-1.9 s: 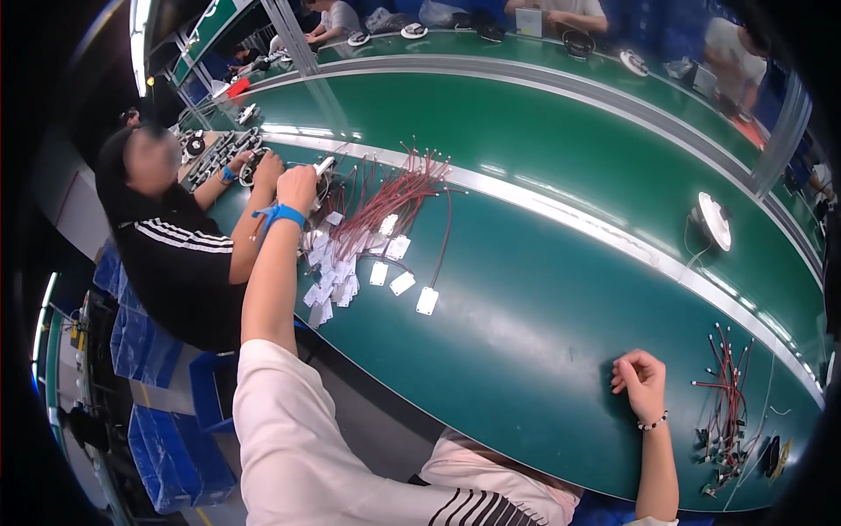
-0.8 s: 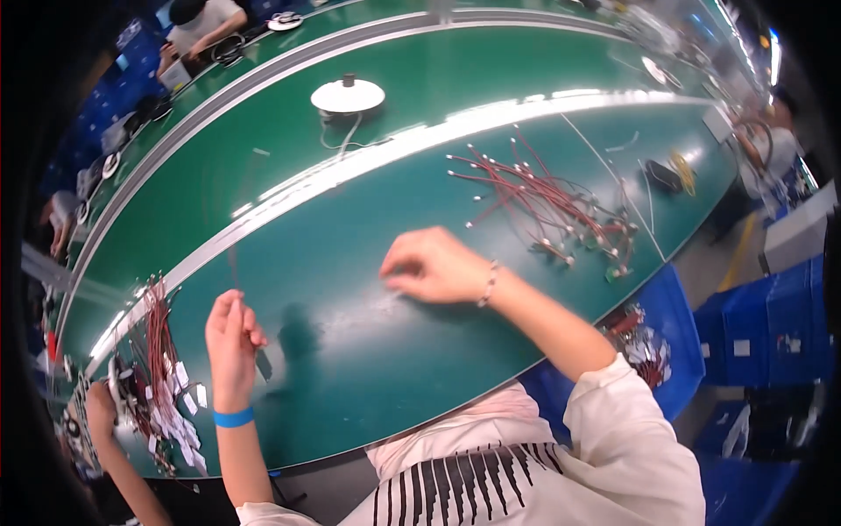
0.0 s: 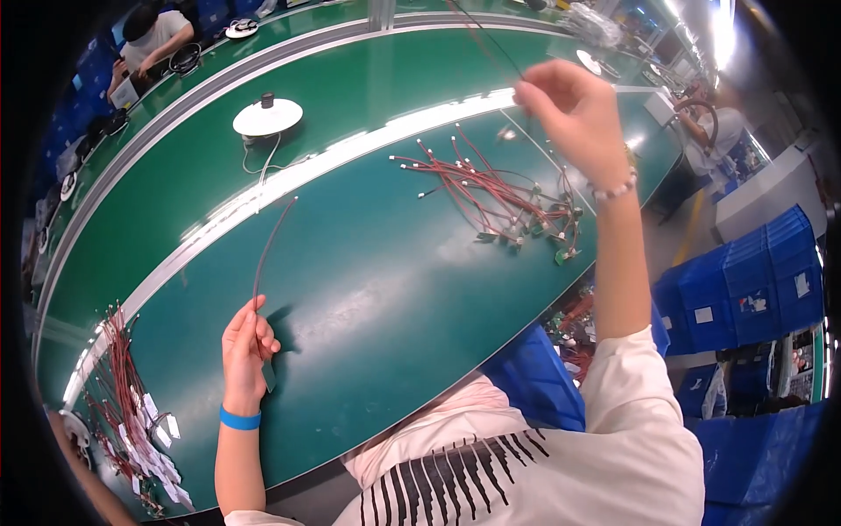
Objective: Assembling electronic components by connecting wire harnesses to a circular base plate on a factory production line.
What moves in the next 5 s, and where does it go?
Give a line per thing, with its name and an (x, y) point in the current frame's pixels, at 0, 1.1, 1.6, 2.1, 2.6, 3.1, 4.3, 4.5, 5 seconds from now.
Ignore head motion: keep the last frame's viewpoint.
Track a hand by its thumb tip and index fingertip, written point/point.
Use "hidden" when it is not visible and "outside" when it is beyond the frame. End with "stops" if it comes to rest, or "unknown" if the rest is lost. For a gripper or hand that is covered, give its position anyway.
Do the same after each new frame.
white round base plate with motor: (268, 120) (246, 128) (263, 216) (281, 282) (277, 298) (288, 299) (287, 323) (287, 323) (274, 335)
red wire harness with white board: (256, 292) (304, 390) stops
red wire harness with green board: (516, 72) (325, 273) (342, 337) stops
left hand: (253, 310)/(266, 298) (222, 154)/(220, 147) (222, 232)/(229, 231) (271, 287)/(272, 284) (272, 286)/(277, 284) (274, 284)/(278, 282) (222, 276)/(214, 255) (246, 291)/(227, 268) (254, 308)/(267, 294)
right hand: (513, 94)/(513, 90) (323, 285)/(349, 283) (297, 288)/(313, 179) (275, 277)/(275, 265) (243, 286)/(257, 291) (203, 165)/(248, 196) (251, 263)/(247, 265) (284, 253)/(283, 249) (286, 316)/(293, 310)

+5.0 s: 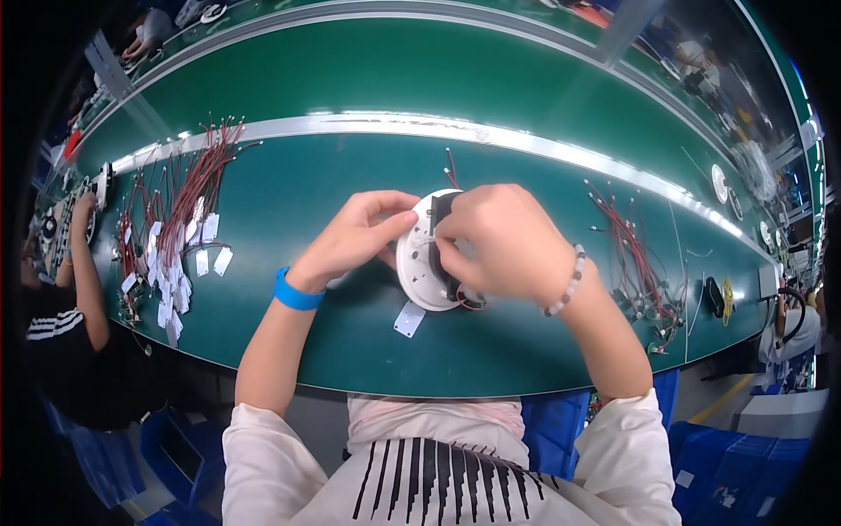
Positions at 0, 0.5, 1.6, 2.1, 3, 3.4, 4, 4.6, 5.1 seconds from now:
white round base plate with motor: (434, 250) (435, 249) (452, 238) (473, 238) (486, 280) (434, 252) (358, 217) (361, 216) (412, 234)
red wire harness with white board: (411, 316) (411, 316) (411, 316) (411, 316) (411, 316) (411, 316) (448, 265) (467, 245) (468, 270)
red wire harness with green board: (510, 295) (510, 295) (510, 295) (510, 295) (510, 295) (510, 295) (484, 260) (485, 225) (509, 245)
left hand: (418, 213)/(430, 210) (424, 206)/(435, 206) (426, 242)/(446, 213) (427, 239)/(443, 238) (325, 149)/(329, 140) (395, 209)/(403, 206) (331, 160)/(334, 190) (338, 159)/(343, 191) (386, 178)/(388, 211)
right hand: (454, 242)/(460, 241) (457, 260)/(467, 260) (453, 246)/(463, 251) (467, 169)/(457, 172) (498, 197)/(495, 225) (433, 171)/(447, 203) (468, 233)/(473, 235) (458, 168)/(455, 168) (469, 175)/(469, 174)

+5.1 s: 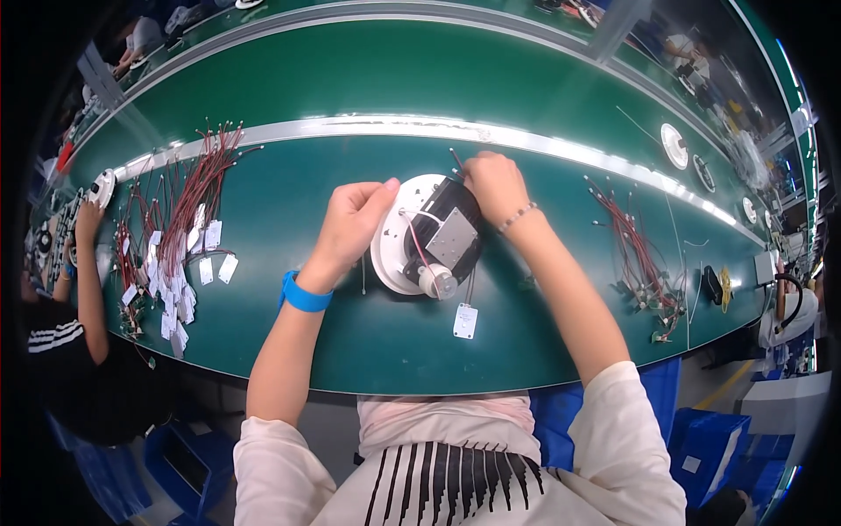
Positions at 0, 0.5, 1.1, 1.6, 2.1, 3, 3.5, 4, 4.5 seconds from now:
white round base plate with motor: (426, 237) (422, 238) (424, 238) (417, 240) (416, 235) (431, 243) (427, 245) (430, 248) (439, 250)
red wire harness with white board: (474, 270) (486, 244) (484, 232) (495, 233) (495, 233) (550, 272) (528, 312) (450, 235) (451, 233)
red wire harness with green board: (515, 243) (516, 238) (546, 258) (572, 276) (571, 223) (533, 219) (463, 223) (458, 234) (461, 233)
left hand: (395, 182)/(398, 215) (390, 184)/(399, 214) (392, 183)/(395, 216) (382, 183)/(392, 209) (381, 178)/(394, 201) (408, 189)/(403, 225) (411, 186)/(412, 223) (417, 196)/(408, 231) (418, 201)/(425, 226)
right hand: (472, 176)/(472, 175) (474, 171)/(473, 169) (480, 174)/(476, 172) (488, 265)/(485, 256) (545, 185)/(544, 177) (522, 201)/(519, 196) (459, 223)/(451, 218) (465, 242)/(464, 234) (456, 226)/(450, 221)

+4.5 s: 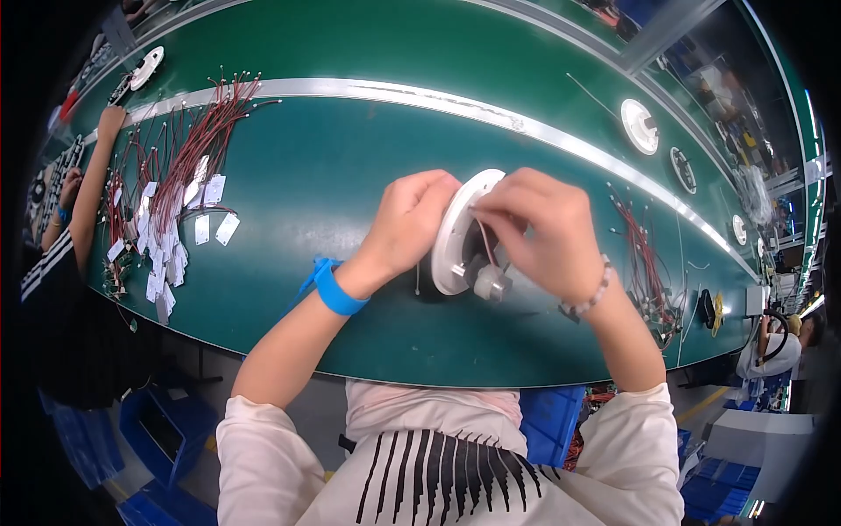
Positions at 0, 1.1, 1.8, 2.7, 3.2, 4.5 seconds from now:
white round base plate with motor: (469, 234) (494, 239) (507, 248) (501, 280) (117, 130) (105, 142)
white round base plate with motor: (640, 126) (640, 126) (640, 126) (640, 126) (640, 126) (543, 200)
red wire harness with white board: (497, 220) (549, 305) (424, 180) (516, 246) hidden hidden
red wire harness with green board: (497, 220) (541, 318) (428, 182) (503, 234) hidden hidden
left hand: (455, 179)/(457, 206) (459, 219)/(481, 209) (352, 146)/(356, 143) (478, 241)/(473, 254) (132, 128)/(112, 143) (473, 152)/(486, 158)
right hand: (494, 212)/(490, 206) (505, 245)/(495, 224) (502, 179)/(495, 203) (531, 196)/(500, 217) (500, 215)/(494, 231) (560, 243)/(564, 215)

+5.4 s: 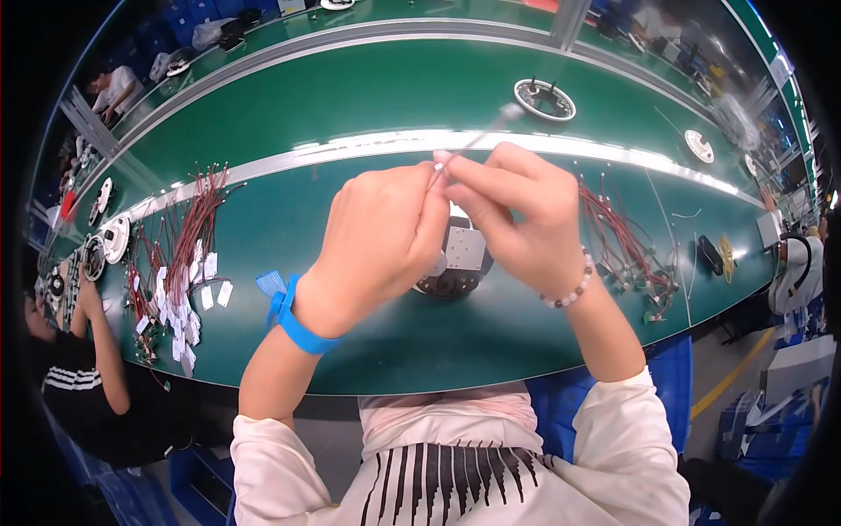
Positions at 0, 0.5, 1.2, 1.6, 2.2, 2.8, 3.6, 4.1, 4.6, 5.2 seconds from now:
white round base plate with motor: (456, 256) (456, 256) (444, 245) (443, 244) (442, 254) (447, 258) (466, 274) (439, 257) stops
red wire harness with white board: hidden hidden hidden hidden hidden hidden (193, 256) (147, 257) (79, 190) (246, 146)
red wire harness with green board: hidden hidden hidden hidden hidden hidden hidden hidden (596, 222) (631, 203)
left hand: (439, 187)/(434, 197) (409, 198)/(434, 190) (420, 225)/(421, 214) (421, 225)/(422, 215) (432, 231)/(437, 202) (421, 215)/(427, 209) (197, 247)/(187, 247) (147, 250)/(142, 258) (82, 192)/(88, 186) (239, 118)/(261, 114)
right hand: (461, 195)/(446, 158) (495, 207)/(481, 193) (491, 208)/(492, 209) (489, 199)/(495, 203) (451, 215)/(454, 214) (495, 154)/(462, 176) (493, 211)/(492, 231) (553, 209)/(560, 205) (580, 224)/(594, 222) (634, 188)/(636, 193)

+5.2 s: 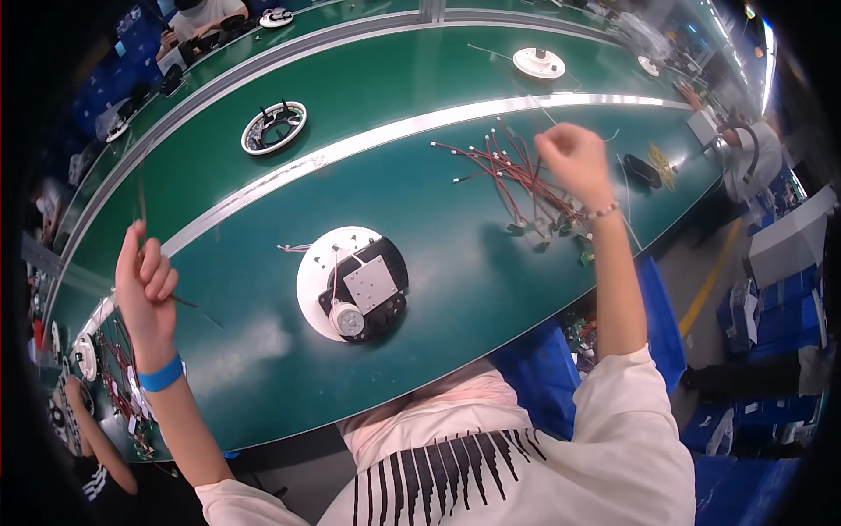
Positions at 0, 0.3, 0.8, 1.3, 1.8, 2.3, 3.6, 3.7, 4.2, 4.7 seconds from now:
red wire harness with white board: (145, 250) (221, 184) (292, 169) (271, 115) (265, 240) (353, 196) (373, 231) (363, 225) (380, 216) (366, 242)
red wire harness with green board: (540, 155) (506, 110) (412, 133) (287, 113) (282, 214) (372, 198) (378, 232) (370, 226) (383, 224) (373, 250)
left hand: (129, 227)/(146, 213) (218, 189)/(226, 154) (286, 153)/(325, 153) (194, 45)/(217, 36) (228, 92)/(280, 122) (386, 255)/(418, 277) (318, 228)/(338, 252) (321, 227)/(342, 251) (327, 227)/(345, 258) (333, 228)/(340, 262)
right hand: (539, 139)/(542, 143) (506, 120)/(512, 118) (423, 158)/(429, 157) (378, 197)/(422, 116) (435, 162)/(434, 83) (368, 216)/(353, 211) (361, 241)/(373, 235) (355, 237)/(365, 229) (362, 229)/(368, 226) (352, 255)/(356, 248)

